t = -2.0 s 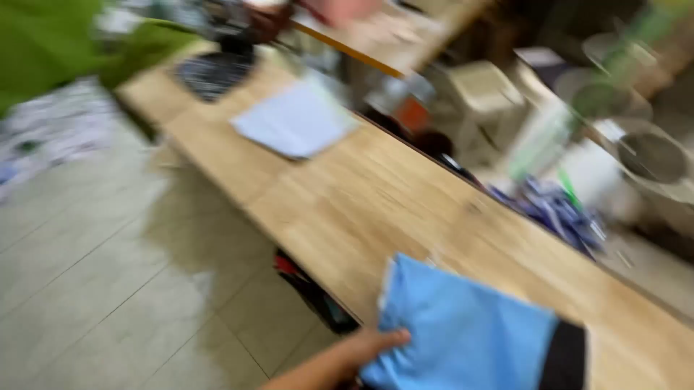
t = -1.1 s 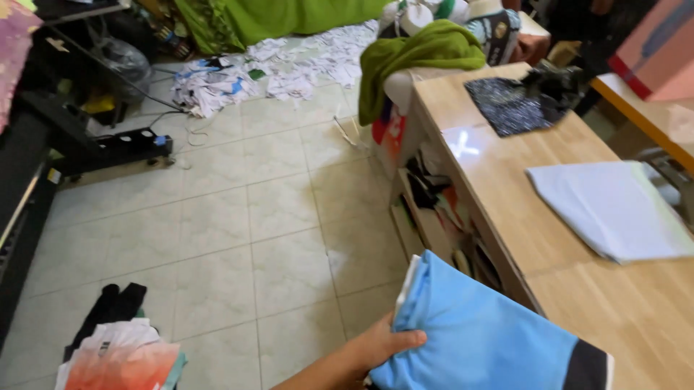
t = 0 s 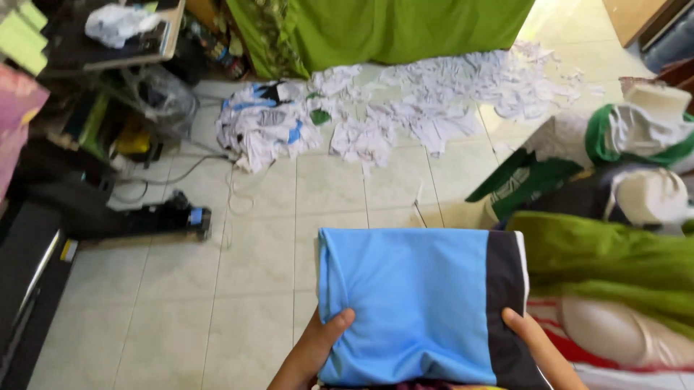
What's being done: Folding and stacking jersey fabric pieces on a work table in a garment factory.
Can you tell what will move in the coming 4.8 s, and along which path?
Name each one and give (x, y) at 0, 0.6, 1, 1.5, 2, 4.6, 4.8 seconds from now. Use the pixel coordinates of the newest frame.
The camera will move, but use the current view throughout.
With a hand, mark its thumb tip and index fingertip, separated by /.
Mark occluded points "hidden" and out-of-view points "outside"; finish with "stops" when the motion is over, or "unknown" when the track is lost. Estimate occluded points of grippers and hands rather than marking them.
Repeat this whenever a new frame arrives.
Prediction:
folded blue jersey pieces with black band: (421, 307) (394, 39) outside outside outside outside outside
left hand: (350, 309)/(343, 286) (351, 35)/(336, 47) outside outside outside outside outside
right hand: (502, 311)/(482, 301) (441, 18)/(436, 29) outside outside outside outside outside

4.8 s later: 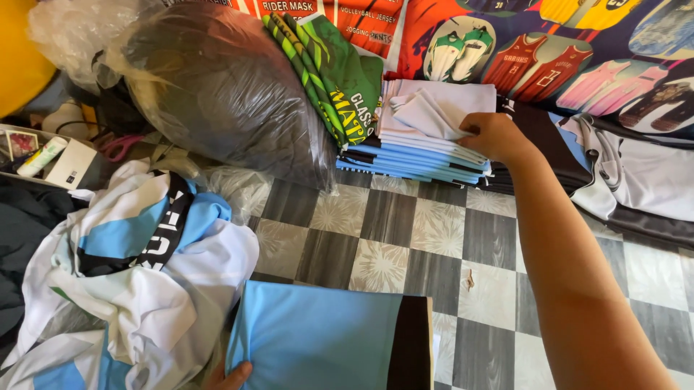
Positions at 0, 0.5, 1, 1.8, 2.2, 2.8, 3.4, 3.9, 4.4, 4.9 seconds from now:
folded blue jersey pieces with black band: (331, 341) (333, 339) (345, 336) stops
stack of folded white fabric: (436, 115) (438, 115) (439, 113) (444, 138) (433, 151) outside (197, 37) stops
folded green printed jerseys: (331, 78) (331, 78) (331, 78) (331, 78) (331, 78) (331, 78) (331, 78) (342, 73) (349, 96) outside
left hand: (246, 363)/(244, 349) (247, 361)/(245, 349) (258, 248)/(258, 217) (429, 146)/(438, 154) (409, 130)/(421, 127) outside (192, 34)/(174, 33) (344, 66)/(313, 79) (338, 65)/(340, 71) outside
right hand: (462, 144)/(461, 132) (414, 140)/(407, 129) (400, 144)/(402, 119) (432, 177)/(426, 160) (475, 297)/(478, 272) (464, 311)/(461, 289) (465, 311)/(459, 287) (462, 310)/(458, 289) stops

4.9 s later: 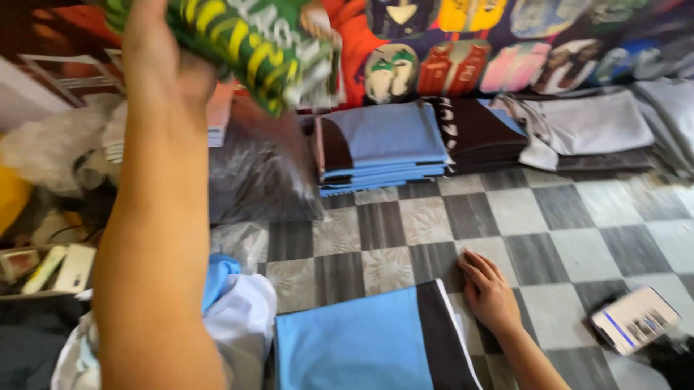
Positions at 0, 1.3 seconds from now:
folded green printed jerseys: (249, 43) (263, 112)
left hand: outside (444, 349)/(435, 298)

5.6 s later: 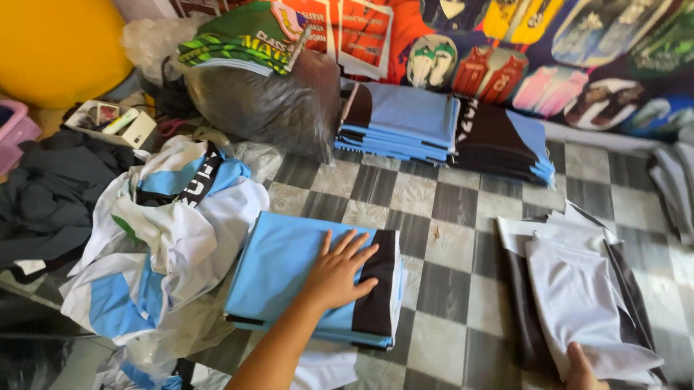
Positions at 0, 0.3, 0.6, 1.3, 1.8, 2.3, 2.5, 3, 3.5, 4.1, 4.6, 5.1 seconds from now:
folded blue jersey pieces with black band: (312, 276) (312, 276) (312, 276) (312, 276) (312, 276) (312, 276) (312, 276) (321, 276) (317, 283) (319, 279) (349, 267) (413, 81)
pile of light grey and black fabric pieces: hidden (531, 345) (527, 344) (527, 344) (522, 334) (535, 350) (565, 366) stops
left hand: (376, 281)/(377, 246) (370, 288)/(373, 250) (322, 280)/(327, 241) (302, 258)/(307, 220) (318, 262)/(325, 227) (314, 261)/(320, 227) (284, 254)/(281, 220) (259, 270)/(245, 261) (256, 278)/(244, 289) (254, 273)/(254, 282) (283, 243)/(275, 255) (352, 52)/(351, 71)

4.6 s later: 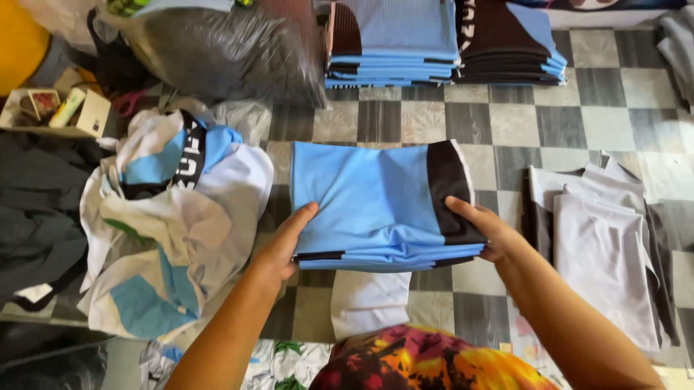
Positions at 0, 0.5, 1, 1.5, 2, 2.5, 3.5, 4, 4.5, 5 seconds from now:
folded blue jersey pieces with black band: (385, 204) outside outside outside outside outside outside outside stops
left hand: (322, 192)/(305, 209) outside outside/(350, 6) outside/(341, 2) outside (411, 8)/outside (416, 15)/outside (411, 24)/outside stops
right hand: (447, 200)/(445, 211) outside outside/(473, 8) outside outside (448, 5)/outside outside (430, 1)/outside (426, 13)/(440, 1) (419, 24)/(437, 3)

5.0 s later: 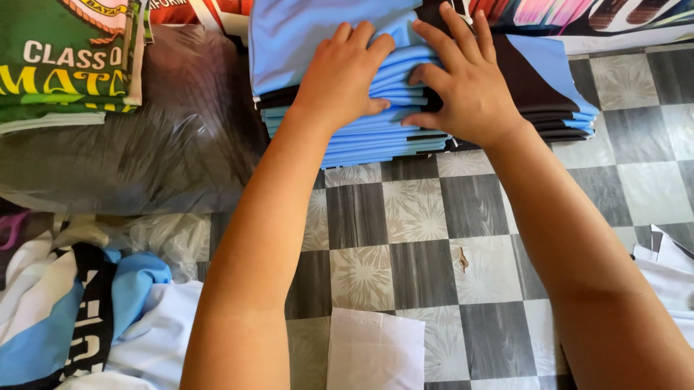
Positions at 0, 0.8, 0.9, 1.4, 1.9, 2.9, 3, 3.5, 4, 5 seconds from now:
folded blue jersey pieces with black band: (347, 46) (346, 49) (347, 49) (345, 53) (369, 71) (363, 81) stops
left hand: (383, 107)/(384, 50) (380, 120)/(386, 55) (380, 114)/(387, 55) (381, 114)/(388, 54) (384, 113)/(390, 57) (401, 165)/(397, 135) (402, 166)/(398, 137) (404, 171)/(394, 136) (398, 168)/(395, 147) (389, 168)/(395, 156)
right hand: (395, 118)/(420, 81) (403, 115)/(420, 81) (400, 130)/(418, 81) (413, 110)/(423, 82) (455, 142)/(432, 126) (456, 135)/(440, 122) (454, 135)/(436, 130) (447, 134)/(415, 134) (440, 129)/(413, 128) (430, 132)/(405, 133)

